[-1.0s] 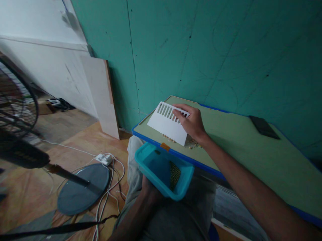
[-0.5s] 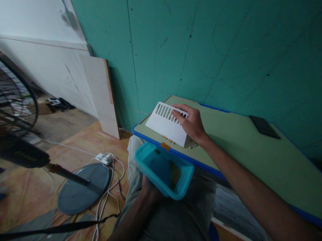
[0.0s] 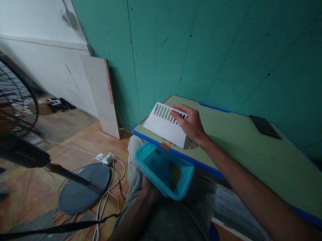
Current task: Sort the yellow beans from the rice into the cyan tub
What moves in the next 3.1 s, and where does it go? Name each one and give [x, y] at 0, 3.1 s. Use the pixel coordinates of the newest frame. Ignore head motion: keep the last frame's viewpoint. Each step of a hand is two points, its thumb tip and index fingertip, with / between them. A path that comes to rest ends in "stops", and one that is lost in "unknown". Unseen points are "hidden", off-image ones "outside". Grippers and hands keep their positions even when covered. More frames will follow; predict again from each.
left hand: [153, 159]/[163, 159] [156, 155]/[168, 152]

